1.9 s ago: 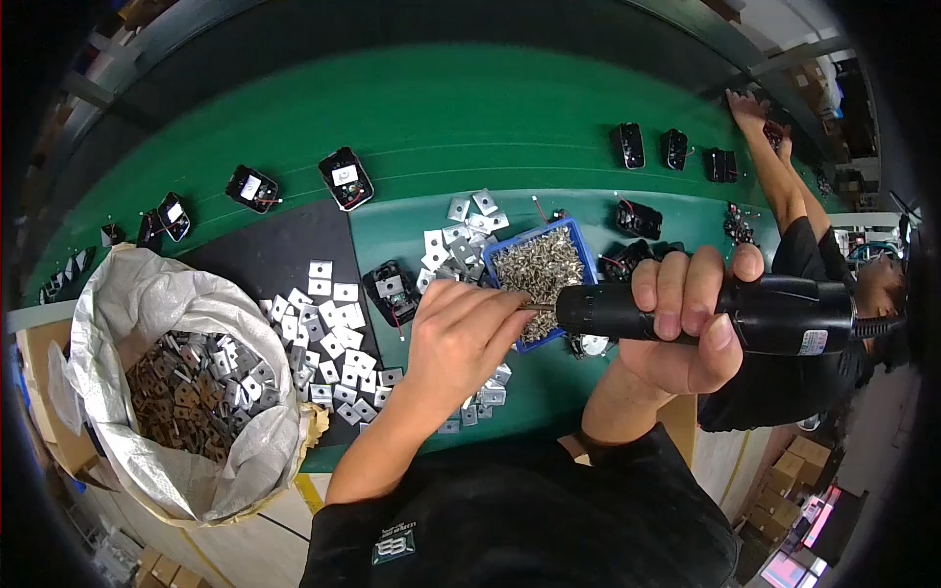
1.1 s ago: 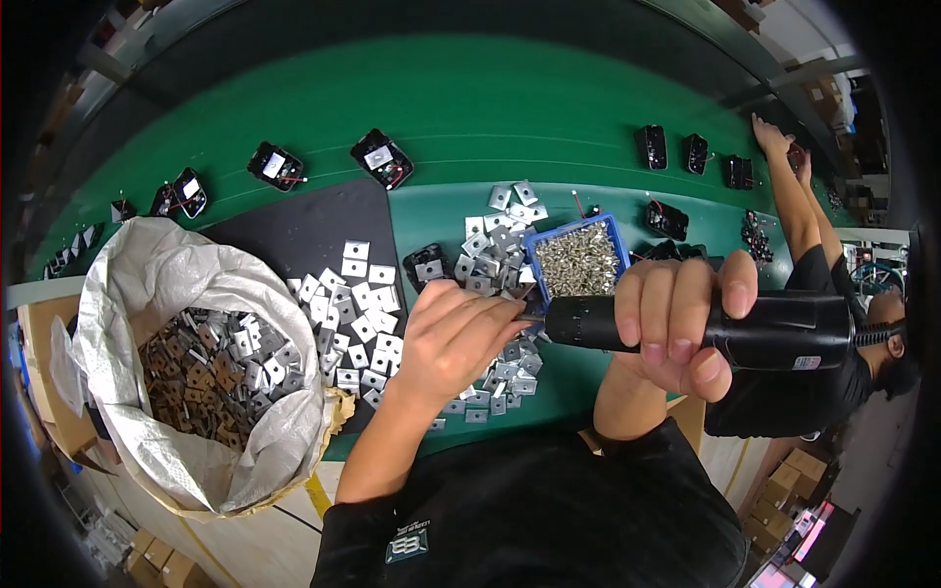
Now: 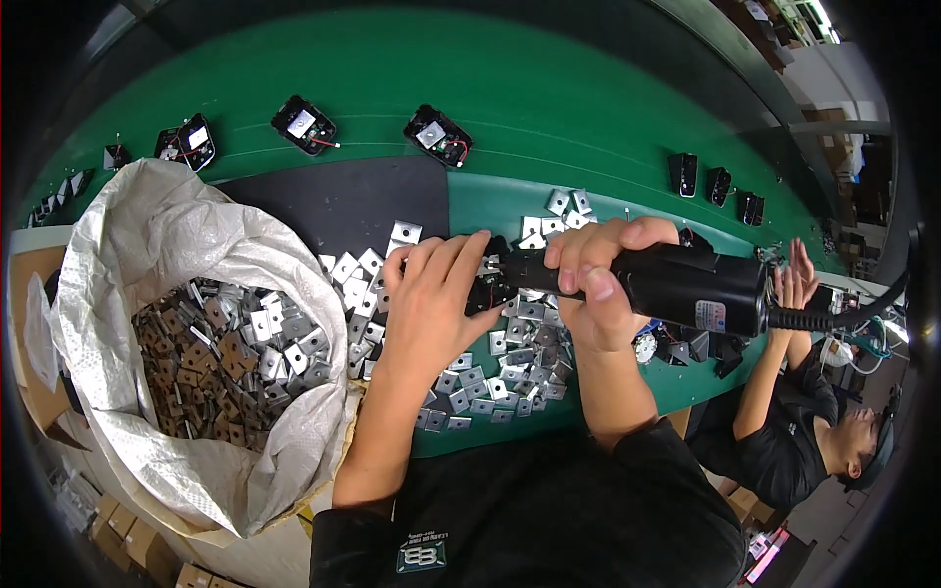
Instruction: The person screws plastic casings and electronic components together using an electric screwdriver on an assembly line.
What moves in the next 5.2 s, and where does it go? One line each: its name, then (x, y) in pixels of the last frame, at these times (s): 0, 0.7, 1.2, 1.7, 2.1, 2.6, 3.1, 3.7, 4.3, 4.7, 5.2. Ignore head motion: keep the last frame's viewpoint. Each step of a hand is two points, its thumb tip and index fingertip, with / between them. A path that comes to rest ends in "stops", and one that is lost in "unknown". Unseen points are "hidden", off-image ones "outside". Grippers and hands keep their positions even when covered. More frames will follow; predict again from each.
black electric screwdriver: (647, 281) (708, 315) (749, 321) (784, 312) (759, 273) (738, 316) (757, 312) (745, 261) (737, 262) (705, 225) (763, 279)
black plastic casing: (488, 275) (497, 261) (521, 143) (498, 136) stops
black plastic casing: (692, 247) (692, 247) (692, 247) (692, 247) (692, 247) (692, 247) (685, 218) (464, 243) (457, 227) (448, 252) (483, 253)
square metal plate: hidden hidden hidden hidden hidden (671, 238) (665, 225) (461, 268) (448, 226) (462, 235) (481, 249)
left hand: (492, 307)/(484, 237) (493, 289)/(484, 221) (507, 164)/(520, 99) (507, 265)/(497, 238) (501, 251)/(489, 240) (668, 240)/(674, 229) (661, 217)/(662, 208) (452, 275)/(441, 270) (453, 237)/(458, 197) (437, 246)/(436, 222) (497, 263)/(496, 211)
right hand: (587, 269)/(632, 234) (674, 311)/(725, 254) (722, 290)/(750, 270) (766, 296)/(788, 264) (722, 270)/(736, 227) (702, 365)/(738, 293) (718, 366)/(754, 298) (694, 270)/(710, 229) (685, 274)/(699, 231) (669, 265)/(680, 225) (717, 281)/(725, 228)

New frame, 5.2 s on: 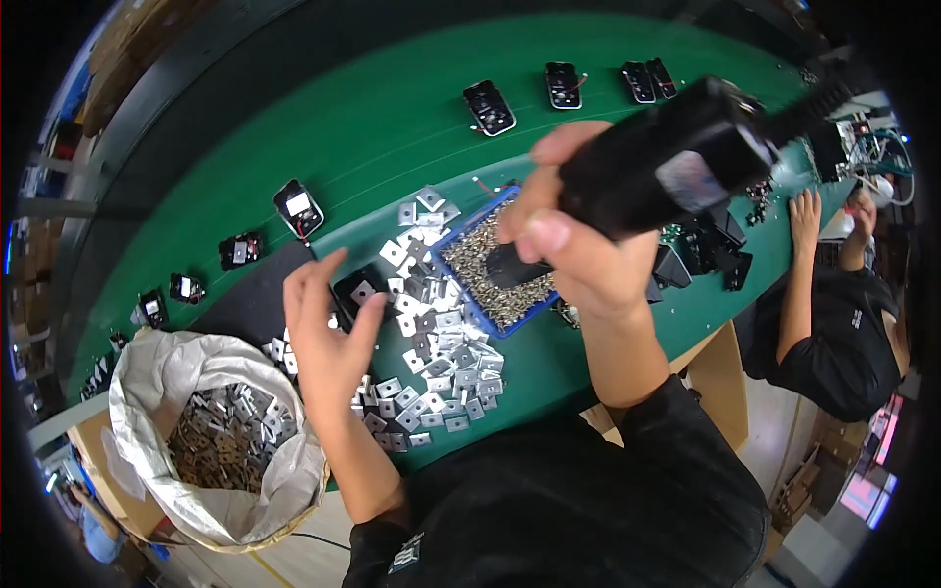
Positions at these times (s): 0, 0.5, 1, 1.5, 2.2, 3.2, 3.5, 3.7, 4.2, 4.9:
black electric screwdriver: (647, 173) (673, 253) (646, 356) (581, 386) (419, 277) (395, 286) (600, 273) (648, 243) (651, 212) (667, 215)
black plastic casing: (360, 294) (360, 294) (360, 294) (360, 294) (373, 301) (374, 293) (350, 222) (317, 209) stops
square metal plate: (362, 293) (362, 293) (362, 293) (362, 293) (378, 289) (367, 223) (365, 205) (356, 204) (336, 201) (336, 201)
square metal plate: hidden hidden hidden hidden hidden hidden hidden hidden (427, 273) (431, 119)
left hand: (378, 300)/(350, 259) (487, 307)/(475, 289) (475, 353)/(463, 331) (449, 369)/(430, 346) (399, 327)/(353, 267) (405, 312)/(361, 257) (374, 249)/(332, 190) (365, 238)/(324, 175) (425, 281)/(415, 267) (423, 127)/(409, 122)
right hand: (531, 230)/(539, 139) (653, 304)/(659, 163) (707, 436)/(749, 309) (658, 473)/(703, 342) (362, 288)/(390, 219) (333, 305)/(346, 251) (580, 280)/(646, 129) (586, 225)/(638, 148) (564, 204)/(607, 138) (596, 238)/(628, 158)

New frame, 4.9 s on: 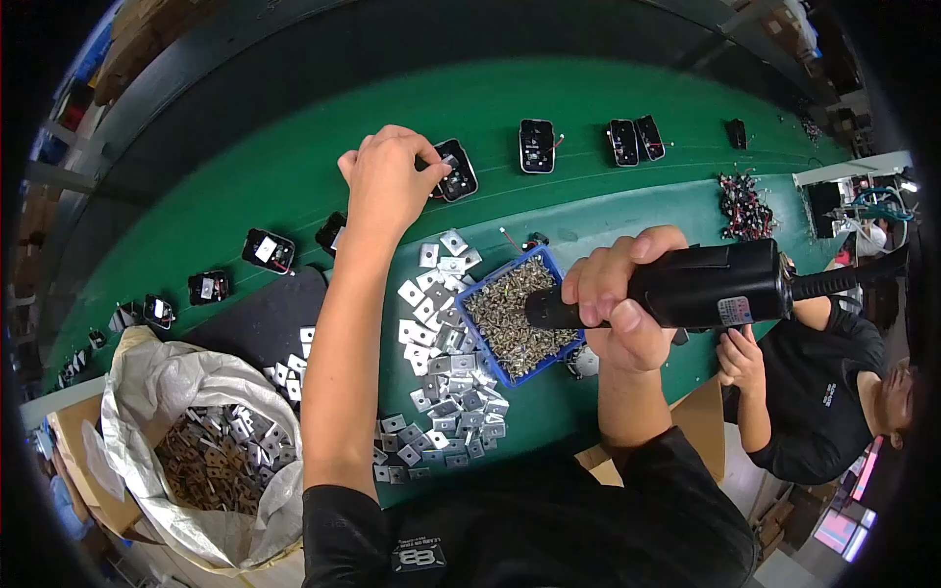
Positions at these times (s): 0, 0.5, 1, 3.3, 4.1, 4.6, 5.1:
black electric screwdriver: (669, 291) (665, 295) (670, 323) (514, 465) (480, 399) (461, 430) (455, 393)
black plastic casing: (454, 169) (423, 191) (406, 378) (386, 387) (405, 378) (406, 377) (407, 368)
square metal plate: (447, 162) (425, 179) hidden (383, 381) (397, 374) (389, 326) (382, 271)
left hand: (439, 169)/(425, 162) (412, 184)/(406, 167) (407, 370)/(391, 340) (441, 466)/(411, 400) (432, 402)/(390, 347) (439, 395)/(394, 342) (438, 386)/(396, 335)
right hand: (609, 307)/(641, 239) (633, 305)/(664, 238) (663, 337)/(688, 251) (565, 526)/(572, 454) (439, 406)/(474, 349) (412, 417)/(426, 391) (437, 413)/(448, 362)

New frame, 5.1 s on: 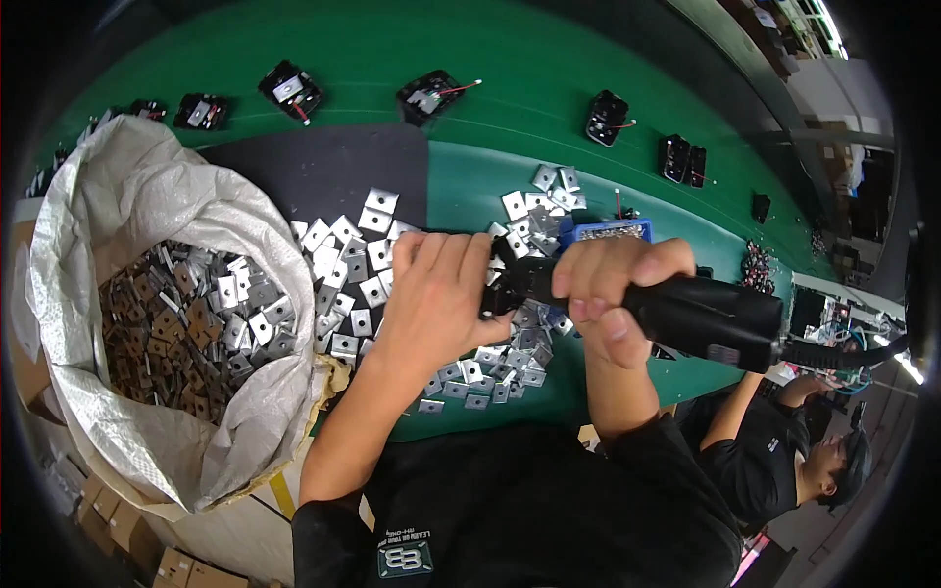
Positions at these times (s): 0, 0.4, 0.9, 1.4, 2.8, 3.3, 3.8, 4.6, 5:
black electric screwdriver: (659, 307) (757, 300) (747, 293) (769, 315) (765, 313) (762, 316) (764, 337) (757, 391) (752, 396)
black plastic casing: (498, 279) (523, 137) (407, 89) stops
black plastic casing: (606, 118) (606, 118) (606, 118) (606, 118) (606, 118) (573, 98) (495, 252) (475, 266) (475, 266)
square metal plate: (530, 170) (548, 126) (489, 103) (419, 83) stops
square metal plate: hidden hidden hidden (547, 191) (574, 100) (565, 95) (492, 240) (472, 262) (472, 262)
left hand: (497, 313)/(486, 241) (519, 173)/(531, 98) (520, 164)/(563, 109) (528, 196)/(533, 176) (558, 100)/(550, 88) (562, 88)/(559, 72) (476, 234)/(472, 208) (562, 342)/(556, 319) (538, 356)/(534, 336)
right hand: (613, 325)/(667, 274) (748, 285)/(776, 255) (716, 271)/(748, 245) (753, 313)/(780, 277) (735, 315)/(761, 281) (732, 324)/(756, 287) (764, 359)/(791, 310) (765, 433)/(802, 376) (770, 439)/(810, 383)

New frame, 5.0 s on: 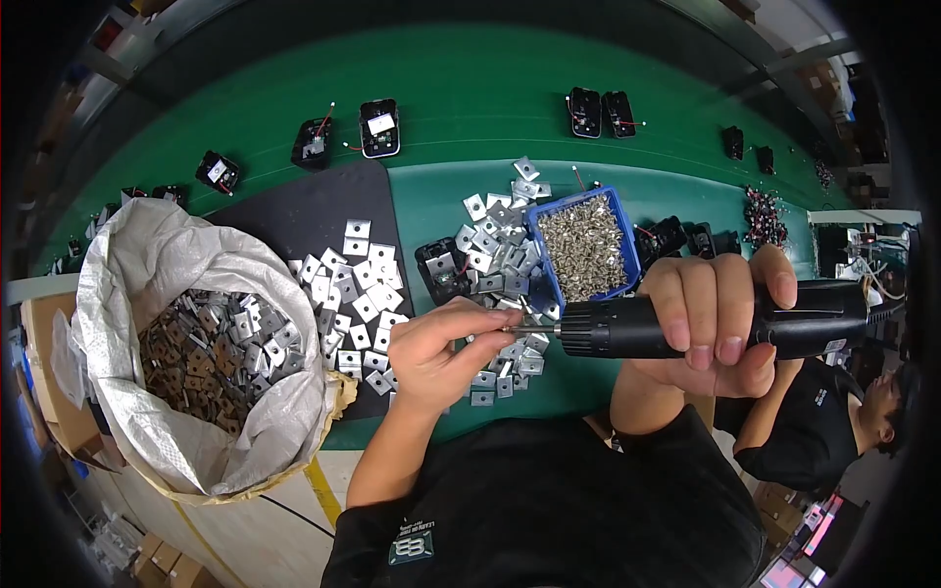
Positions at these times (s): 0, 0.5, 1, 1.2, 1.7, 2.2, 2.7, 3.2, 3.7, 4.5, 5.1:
black electric screwdriver: (720, 323) (705, 322) (667, 274) (625, 267) (574, 255) (554, 261) (644, 273) (715, 242) (703, 228) (739, 244) (735, 248)
black plastic casing: (443, 270) (443, 270) (443, 270) (446, 282) (451, 274) (448, 279) (453, 265) (416, 138) (381, 139) stops
black plastic casing: (585, 112) (585, 112) (585, 112) (585, 112) (585, 112) (585, 112) (585, 112) (585, 112) (585, 112) (585, 112) (515, 108)
square metal plate: (440, 265) (440, 265) (440, 265) (445, 266) (448, 262) (451, 259) (453, 256) (414, 135) (379, 139) stops
square metal plate: hidden hidden hidden hidden hidden hidden hidden (472, 210) (474, 211) (524, 113) (516, 101)
left hand: (513, 337)/(501, 318) (508, 343)/(495, 327) (494, 344)/(461, 276) (460, 319)/(434, 235) (460, 308)/(442, 236) (459, 306)/(445, 235) (455, 291)/(440, 220) (416, 166)/(411, 90) (458, 231)/(471, 197) (514, 120)/(507, 109) (513, 99)/(509, 84)
right hand: (759, 372)/(792, 290) (755, 374)/(788, 294) (707, 333)/(726, 249) (605, 304)/(637, 227) (514, 267)/(556, 212) (489, 283)/(528, 238) (635, 307)/(682, 233) (692, 226)/(722, 194) (675, 215)/(709, 182) (726, 249)/(749, 215) (710, 258)/(736, 228)

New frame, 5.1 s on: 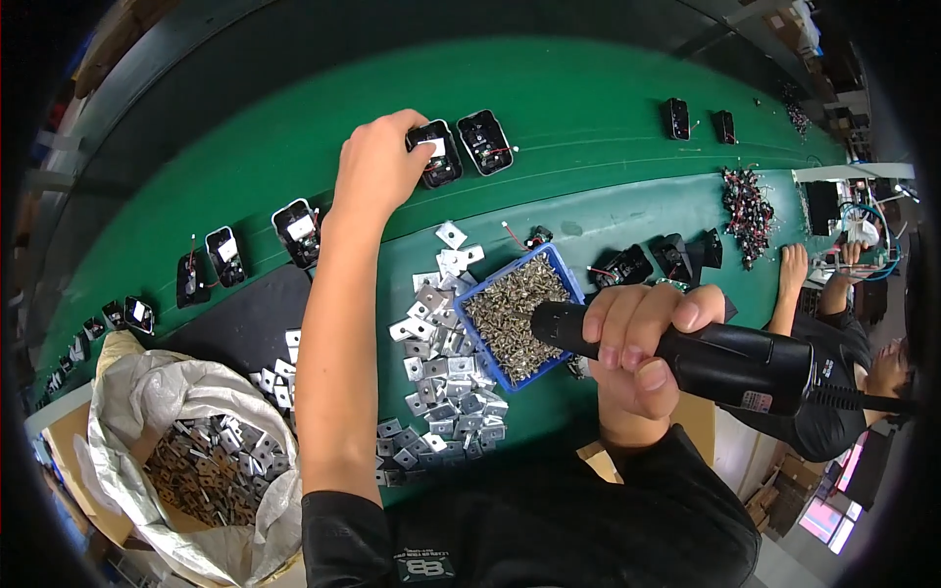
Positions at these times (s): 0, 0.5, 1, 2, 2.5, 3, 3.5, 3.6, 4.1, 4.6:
black electric screwdriver: (682, 353) (658, 403) (598, 472) (554, 485) (520, 459) (448, 414) (436, 406) (432, 412) (464, 421) (659, 324)
black plastic casing: (435, 153) (378, 374) (369, 361) (369, 361) (369, 361) (385, 362) (383, 363) (382, 363) (383, 354) (340, 192)
square metal plate: (432, 147) (381, 377) (368, 367) (368, 367) (368, 367) (383, 354) (382, 350) (382, 349) (381, 344) (337, 189)
left hand: (429, 145)/(422, 127) (370, 362)/(361, 336) (442, 403)/(433, 386) (426, 404)/(417, 397) (429, 397)/(398, 376) (408, 387)/(366, 328) (412, 382)/(372, 328) (413, 380)/(372, 328) (408, 369)/(365, 318) (355, 224)/(317, 163)
right hand: (645, 374)/(688, 318) (673, 432)/(721, 351) (626, 517)/(676, 443) (576, 531)/(619, 467) (535, 499)/(557, 433) (414, 426)/(442, 360) (397, 408)/(427, 358) (392, 410)/(417, 376) (440, 433)/(472, 386) (627, 304)/(673, 248)

